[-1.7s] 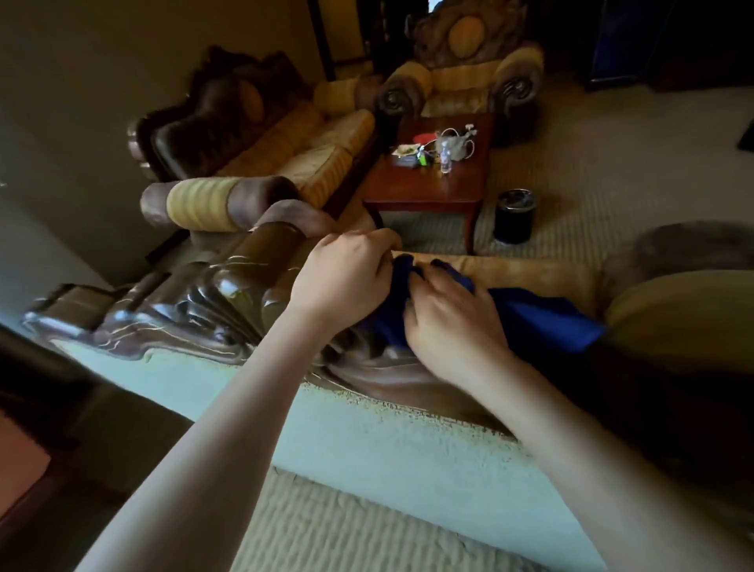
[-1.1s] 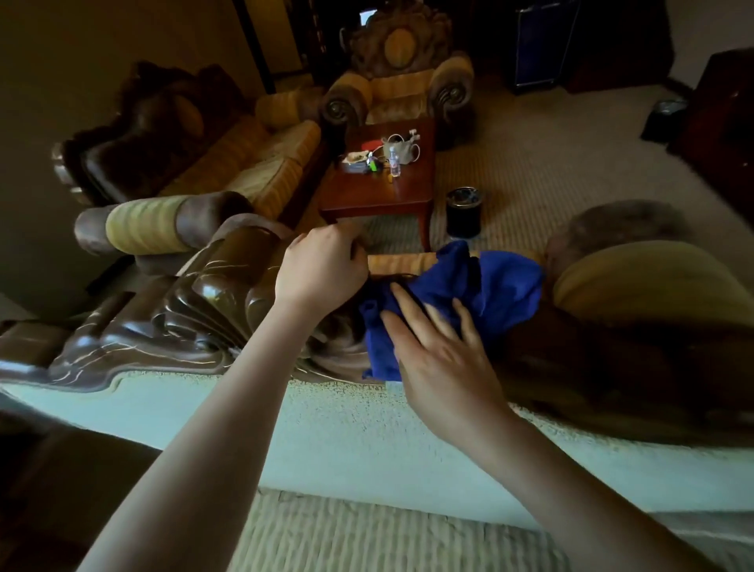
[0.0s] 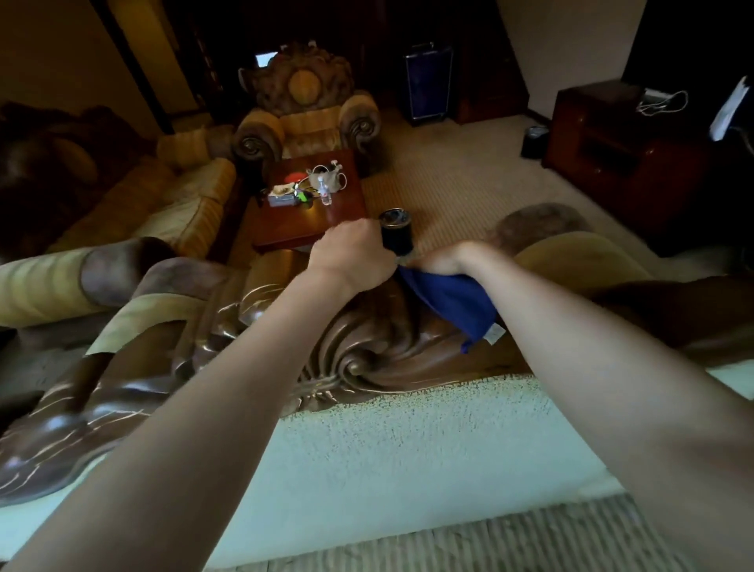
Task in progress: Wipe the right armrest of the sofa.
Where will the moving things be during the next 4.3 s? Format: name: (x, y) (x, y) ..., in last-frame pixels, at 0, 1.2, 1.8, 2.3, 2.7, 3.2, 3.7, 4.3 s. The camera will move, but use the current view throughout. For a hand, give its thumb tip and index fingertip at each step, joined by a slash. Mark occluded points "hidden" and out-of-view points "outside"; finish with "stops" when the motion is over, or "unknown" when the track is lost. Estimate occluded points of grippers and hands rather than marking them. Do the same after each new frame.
blue cleaning cloth: (457, 302) (496, 297) (469, 344) (503, 380) (556, 377) (388, 406) (413, 399) (385, 400)
left hand: (382, 251)/(381, 245) (403, 256)/(408, 254) (519, 297)/(534, 260) (528, 326)/(548, 288) (533, 335)/(545, 289) (501, 316)/(498, 297) (438, 291)/(431, 284) (432, 291)/(429, 275)
right hand: (399, 264)/(404, 273) (515, 294)/(516, 300) (432, 340)/(448, 330) (445, 361)/(485, 355) (537, 353)/(568, 353) (354, 391)/(357, 372) (364, 385)/(352, 386) (359, 382)/(328, 403)

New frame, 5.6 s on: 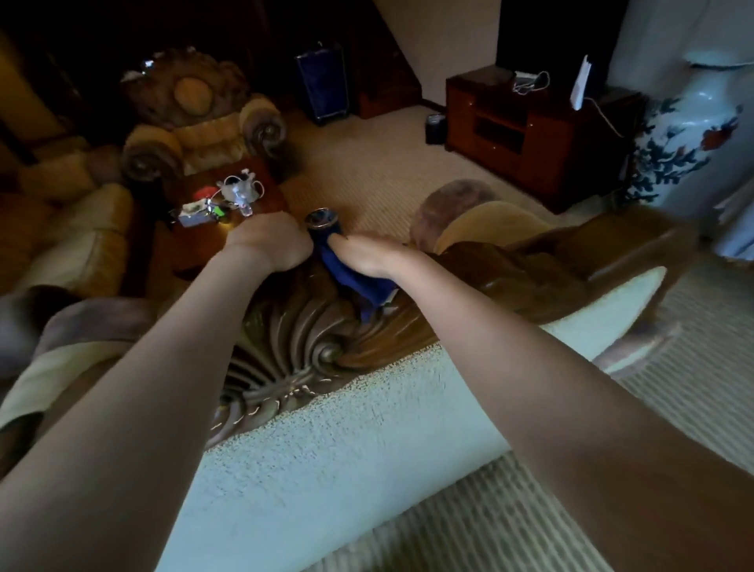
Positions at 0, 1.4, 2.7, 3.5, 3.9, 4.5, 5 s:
blue cleaning cloth: (357, 277) (359, 281) (310, 286) (249, 296) (328, 271) (324, 258) (245, 296)
left hand: (303, 232)/(297, 244) (290, 213)/(302, 236) (278, 257)/(217, 267) (282, 245)/(217, 267) stops
right hand: (329, 232)/(333, 261) (317, 242)/(313, 274) (284, 270)/(285, 276) (225, 278)/(226, 305) (315, 260)/(283, 264) (315, 260)/(309, 271) (224, 290)/(217, 327)

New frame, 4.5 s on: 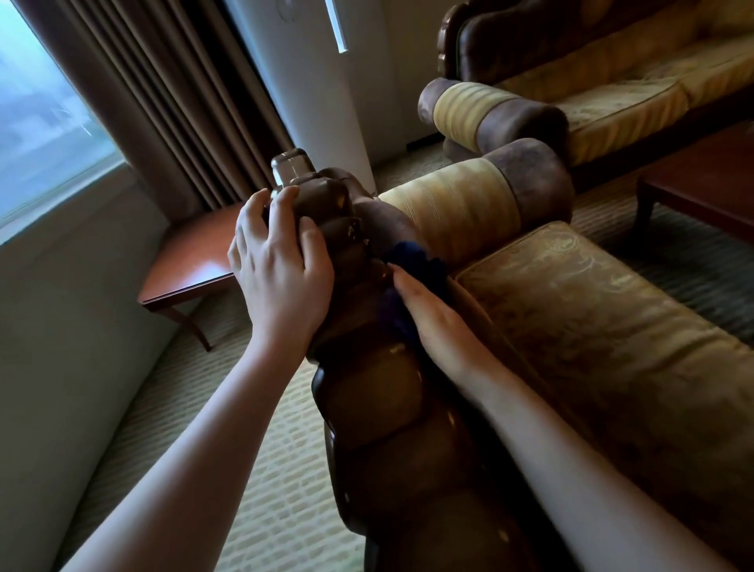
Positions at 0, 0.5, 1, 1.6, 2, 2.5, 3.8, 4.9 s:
blue cleaning cloth: (409, 283) (395, 235) (391, 246) (417, 293) (381, 179) (394, 244) (301, 311) (334, 322)
left hand: (301, 220)/(291, 188) (295, 218)/(286, 185) (295, 218)/(287, 187) (294, 219)/(290, 190) (293, 218)/(279, 179) (290, 217)/(280, 181) (280, 314)/(249, 264) (310, 365)/(335, 328)
right hand: (391, 272)/(363, 269) (369, 213)/(351, 231) (373, 196)/(348, 199) (403, 273)/(375, 260) (320, 169)/(300, 167) (395, 238)/(366, 256) (325, 283)/(331, 267) (380, 333)/(366, 295)

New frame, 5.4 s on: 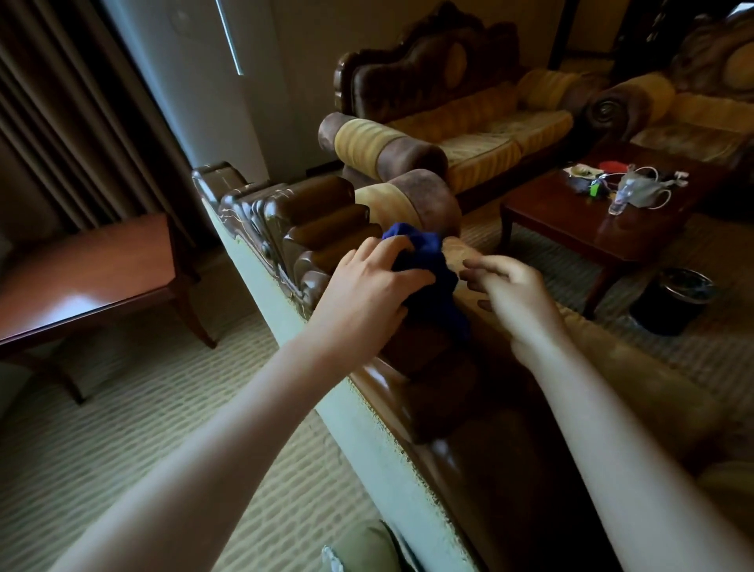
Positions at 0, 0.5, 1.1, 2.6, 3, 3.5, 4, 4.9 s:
blue cleaning cloth: (422, 274) (376, 297) (367, 292) (305, 248) (313, 221) (309, 172) (289, 205) (354, 243)
left hand: (395, 299)/(429, 266) (370, 318)/(376, 300) (366, 324)/(375, 305) (291, 266)/(299, 224) (221, 163)/(241, 148) (318, 122)/(338, 133) (355, 154)/(368, 171) (354, 198)/(367, 217)
right hand: (477, 266)/(460, 257) (436, 273)/(414, 265) (387, 303)/(383, 277) (332, 221)/(339, 189) (292, 226)/(324, 188) (288, 156)/(309, 144) (278, 197)/(312, 176) (362, 216)/(389, 208)

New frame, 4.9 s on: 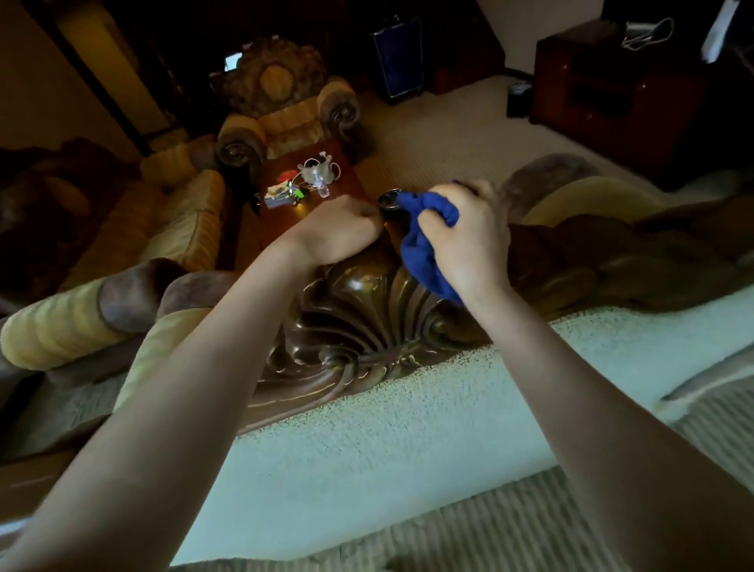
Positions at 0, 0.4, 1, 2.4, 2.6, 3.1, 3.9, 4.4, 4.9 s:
blue cleaning cloth: (428, 242) (400, 311) (446, 287) (461, 339) (357, 365) (411, 366) (387, 376) (398, 353) (394, 364)
left hand: (380, 220)/(390, 230) (424, 206)/(465, 200) (445, 212)/(478, 211) (454, 214)/(481, 219) (452, 213)/(478, 221) (454, 214)/(478, 218) (447, 205)/(464, 217) (448, 211)/(466, 225) (455, 217)/(470, 232)
right hand: (426, 209)/(427, 191) (389, 314)/(391, 293) (433, 278)/(455, 260) (447, 346)/(458, 338) (340, 368)/(351, 357) (390, 371)/(405, 362) (387, 373)/(403, 367) (391, 363)/(407, 337) (386, 366)/(402, 347)

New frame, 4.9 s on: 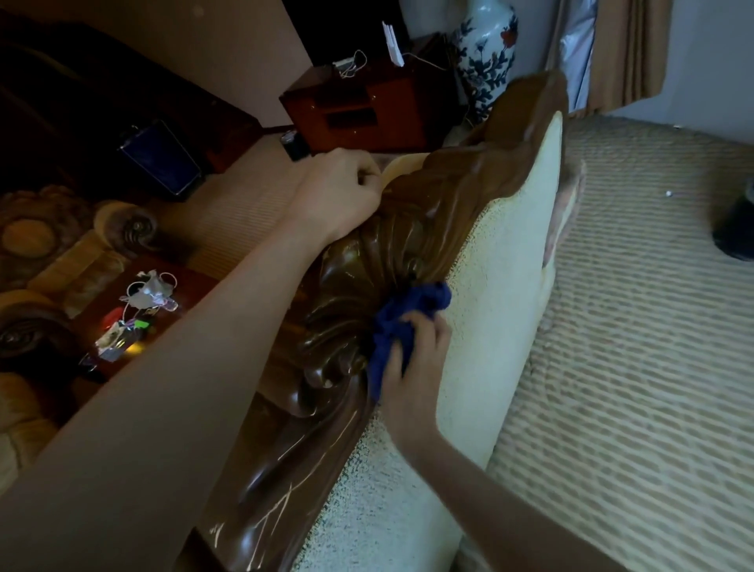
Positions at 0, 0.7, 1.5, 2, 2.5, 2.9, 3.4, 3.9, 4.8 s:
blue cleaning cloth: (401, 330) (351, 192) (289, 265) (320, 229) (307, 250) (283, 224) (279, 328) (311, 281) (235, 319)
left hand: (370, 170)/(385, 179) (329, 148)/(345, 164) (225, 178)/(250, 170) (232, 199)/(255, 198) (247, 254)/(266, 252) (251, 257)/(261, 257) (218, 272)/(229, 273) (222, 280)/(233, 280) (214, 268)/(232, 267)
right hand: (395, 337)/(396, 312) (350, 206)/(341, 173) (261, 306)/(270, 294) (267, 198)/(303, 210) (253, 302)/(273, 286) (229, 262)/(254, 245) (230, 381)/(244, 362) (283, 332)/(295, 301) (231, 326)/(239, 310)

